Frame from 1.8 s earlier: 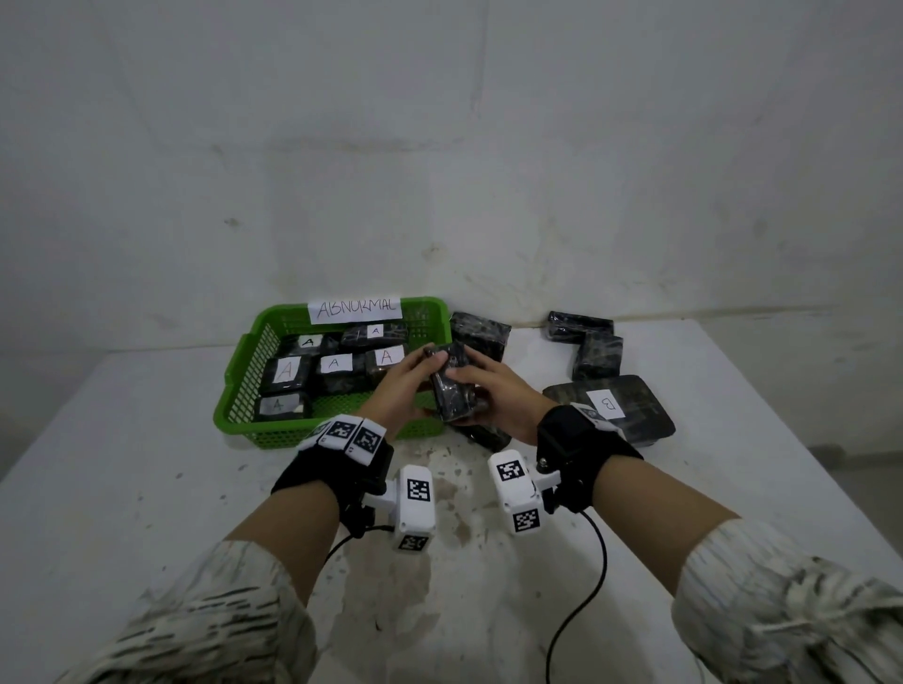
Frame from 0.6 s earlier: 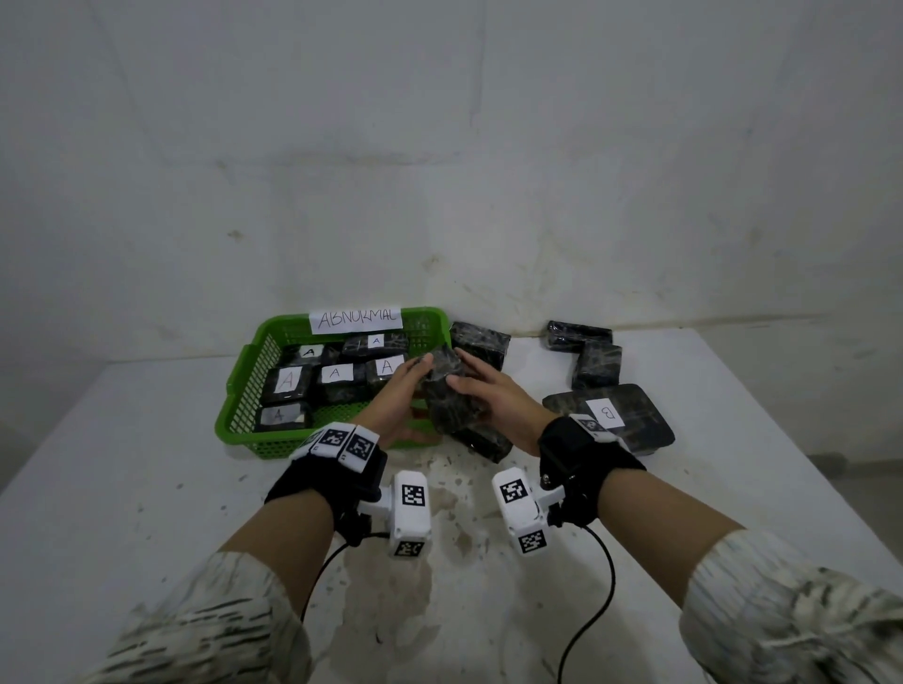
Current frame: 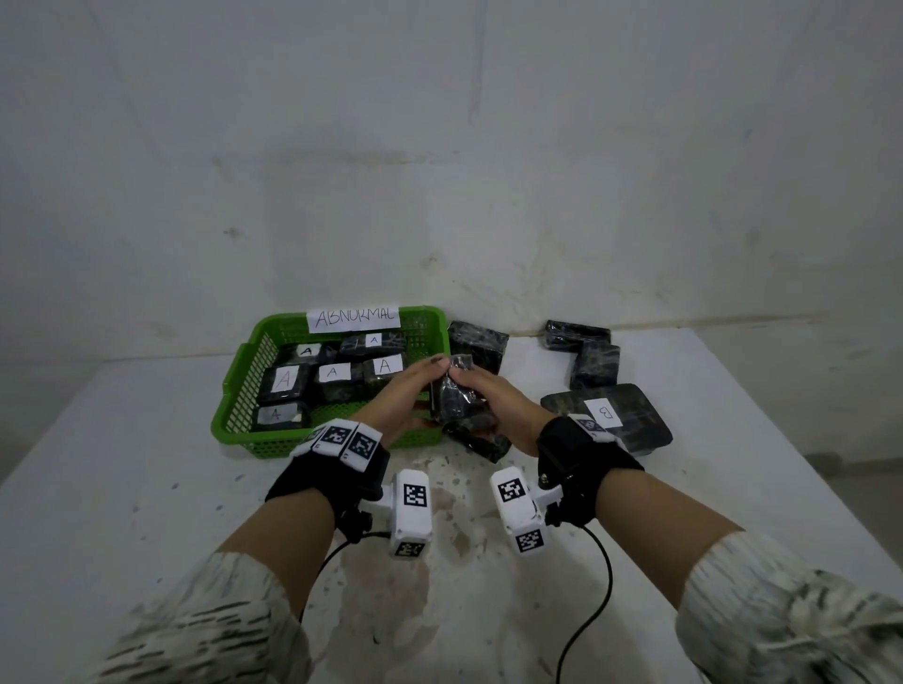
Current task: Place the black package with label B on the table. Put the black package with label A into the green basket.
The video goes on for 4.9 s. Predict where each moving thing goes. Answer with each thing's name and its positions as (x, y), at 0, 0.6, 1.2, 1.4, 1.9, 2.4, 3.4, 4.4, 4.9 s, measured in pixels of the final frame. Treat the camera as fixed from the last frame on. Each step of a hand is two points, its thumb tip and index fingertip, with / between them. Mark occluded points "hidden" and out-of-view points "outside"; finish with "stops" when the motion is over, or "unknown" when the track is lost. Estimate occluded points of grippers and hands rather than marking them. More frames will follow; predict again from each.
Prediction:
small black package with label B: (459, 391) (449, 389) (450, 393) (448, 391) (449, 383) (384, 391) (346, 451) (308, 469) (308, 469)
black package with cream label A: (484, 441) (484, 441) (484, 441) (484, 441) (484, 441) (484, 441) (484, 441) (472, 418) (475, 425)
left hand: (449, 362)/(457, 361) (425, 351)/(449, 373) (434, 377)/(430, 371) (437, 376)/(433, 373) (420, 377)/(411, 394) (375, 387)/(352, 378) (321, 426)/(311, 415) (433, 417)/(428, 390) (458, 431)/(442, 397)
right hand: (451, 372)/(438, 369) (458, 362)/(441, 374) (450, 369)/(444, 404) (449, 369)/(446, 402) (474, 359)/(458, 378) (398, 371)/(396, 389) (372, 433)/(375, 426) (467, 434)/(477, 433) (478, 440)/(482, 403)

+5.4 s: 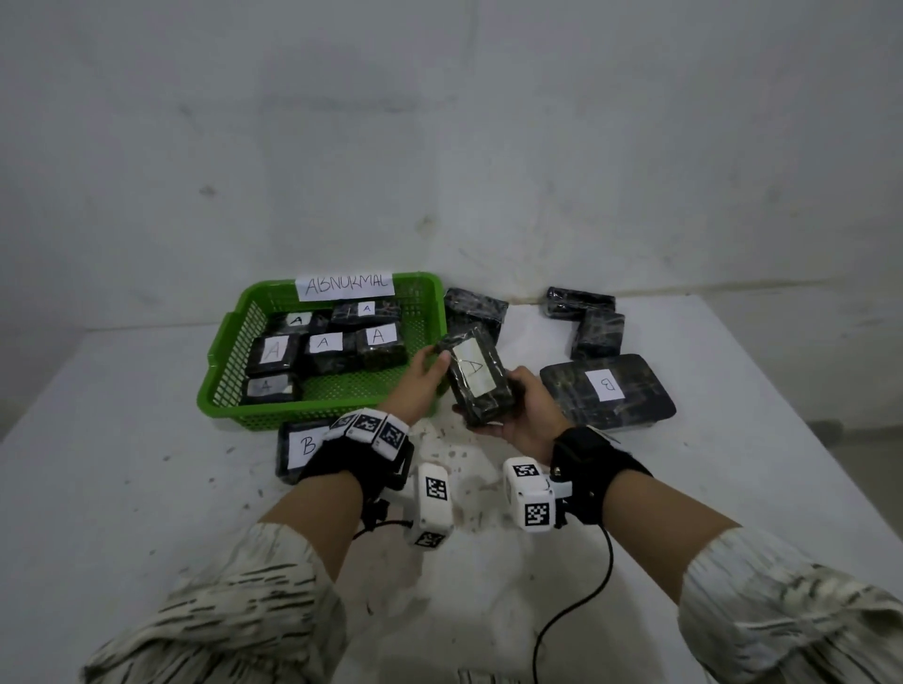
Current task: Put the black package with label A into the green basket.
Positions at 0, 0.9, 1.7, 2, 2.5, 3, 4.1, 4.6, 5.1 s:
black package with cream label A: (476, 374) (459, 373) (449, 362) (448, 358) (450, 379) (454, 374) (449, 373) (448, 374) (441, 368)
left hand: (449, 352)/(440, 348) (449, 353)/(435, 327) (441, 377)/(418, 331) (433, 345)/(431, 333) (440, 344)/(449, 336) (443, 362)/(436, 338) (436, 338)/(428, 313) (440, 342)/(444, 320) (443, 366)/(427, 313)
right hand: (502, 375)/(471, 379) (460, 356)/(454, 352) (441, 396)/(456, 353) (441, 365)/(454, 328) (458, 343)/(451, 343) (457, 355)/(459, 343) (449, 353)/(463, 353) (444, 366)/(463, 344) (438, 387)/(459, 337)

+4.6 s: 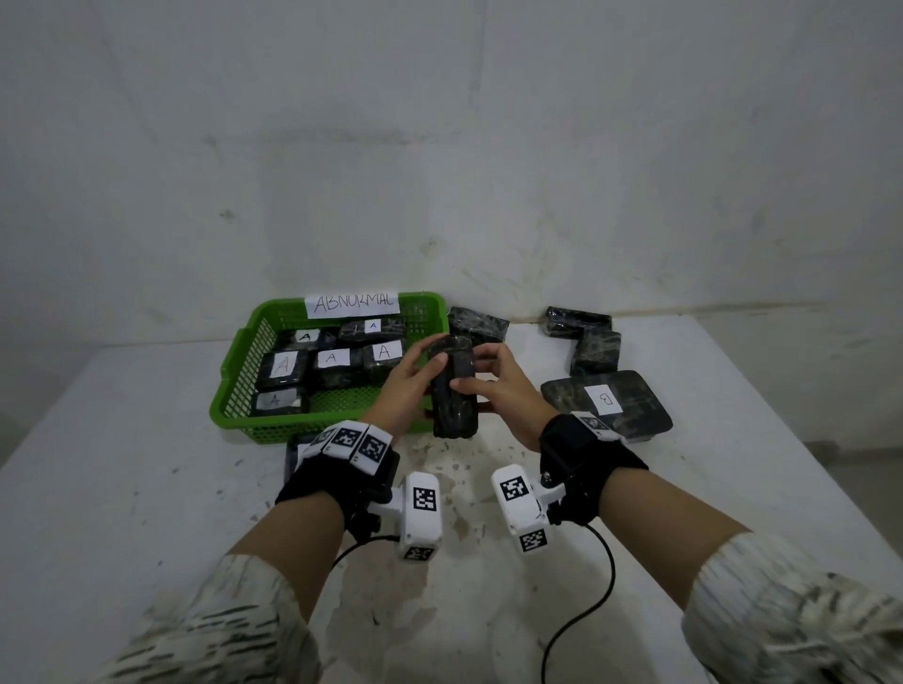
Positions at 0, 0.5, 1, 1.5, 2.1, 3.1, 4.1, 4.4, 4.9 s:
black package with cream label A: (454, 386) (447, 381) (452, 378) (447, 391) (440, 372) (446, 372) (445, 379) (445, 385) (387, 366)
left hand: (447, 355)/(451, 334) (450, 378)/(435, 328) (429, 358)/(430, 355) (446, 364)/(439, 356) (431, 358)/(411, 335) (444, 405)/(440, 343) (431, 345)/(434, 336) (428, 353)/(418, 349) (350, 365)/(336, 375)
right hand: (450, 378)/(468, 357) (445, 398)/(464, 351) (468, 360)/(465, 340) (445, 375)/(455, 354) (444, 384)/(458, 333) (466, 347)/(460, 342) (442, 387)/(460, 342) (446, 385)/(448, 371) (411, 369)/(434, 358)

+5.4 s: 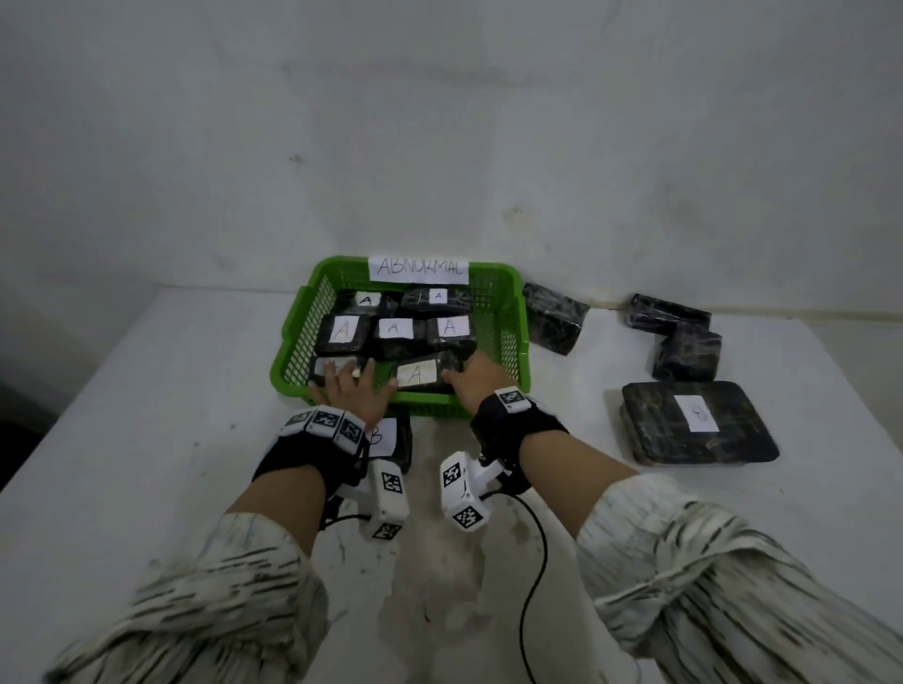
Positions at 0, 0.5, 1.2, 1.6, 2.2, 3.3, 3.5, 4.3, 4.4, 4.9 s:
black package with cream label A: (423, 372) (399, 378) stops
black package with bold label A: (687, 354) (687, 354) (687, 354) (665, 340) (631, 319) (552, 401) (546, 404) (554, 383) (556, 383) (534, 384)
left hand: (391, 379)/(366, 358) (395, 380)/(370, 356) (506, 355)/(484, 327) (545, 339)/(517, 300) (526, 342)/(516, 297) (545, 358)/(544, 344) (537, 362)/(533, 341) (537, 371)/(526, 345) (539, 375)/(530, 350) (519, 334)/(521, 327)
right hand: (441, 369)/(462, 378) (427, 373)/(445, 390) (579, 359)/(597, 335) (654, 350)/(679, 316) (627, 315)/(646, 301) (559, 354)/(540, 358) (550, 364)/(536, 366) (542, 387)/(538, 367) (544, 386)/(540, 365) (564, 357)/(549, 335)

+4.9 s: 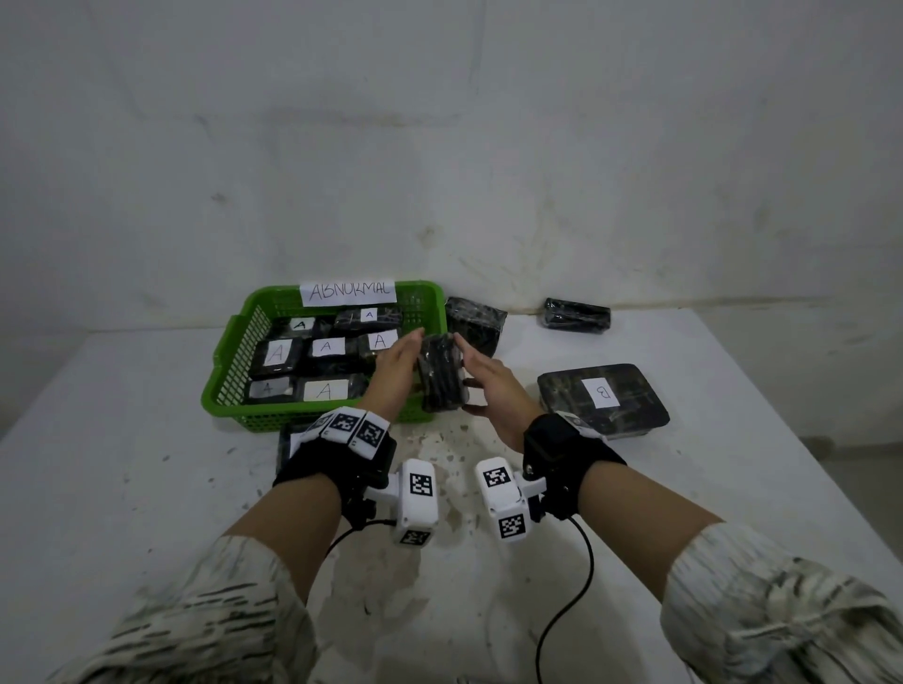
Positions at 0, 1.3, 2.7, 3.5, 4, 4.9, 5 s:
black package with bold label A: (440, 372) (442, 369) (443, 363) (436, 348) (435, 361) stops
left hand: (425, 331)/(431, 328) (434, 361)/(416, 334) (438, 342)/(424, 312) (433, 359)/(427, 320) (403, 332)/(426, 327) (436, 336)/(432, 323) (430, 335)/(429, 323)
right hand: (464, 346)/(454, 331) (440, 376)/(442, 351) (444, 344)/(445, 323) (435, 366)/(446, 320) (460, 335)/(458, 324) (436, 332)/(439, 315) (437, 342)/(448, 313)

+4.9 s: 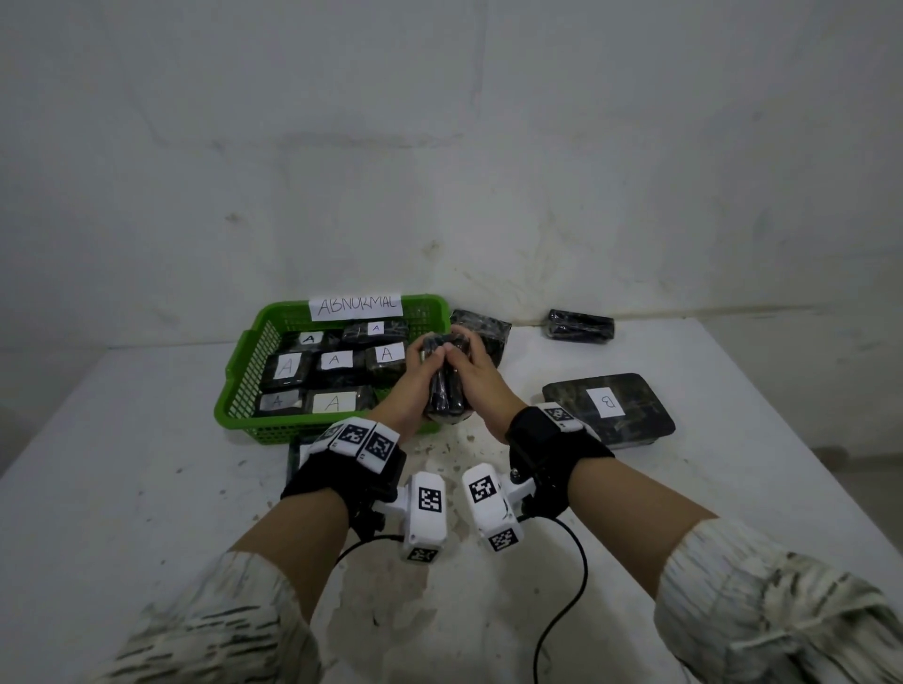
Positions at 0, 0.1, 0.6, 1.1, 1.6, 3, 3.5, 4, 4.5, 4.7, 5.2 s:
black package with bold label A: (446, 375) (445, 376) (440, 369) (443, 367) (447, 375) (442, 372) (454, 369) (423, 367) (439, 378) (432, 388) (400, 375)
left hand: (441, 348)/(437, 335) (436, 347)/(434, 335) (434, 351)/(439, 335) (420, 334)/(417, 320) (449, 354)/(448, 342) (410, 340)/(446, 367) (439, 338)/(451, 349) (383, 328)/(396, 351) (427, 385)/(416, 360) (430, 397)/(415, 339) (384, 380)/(361, 373)
right hand: (442, 344)/(444, 328) (442, 353)/(453, 325) (437, 373)/(461, 333) (431, 351)/(465, 317) (446, 336)/(460, 329) (447, 349)/(453, 322) (446, 357)/(451, 339) (443, 362)/(446, 374) (425, 379)/(458, 323) (424, 384)/(458, 316) (415, 370)/(432, 359)

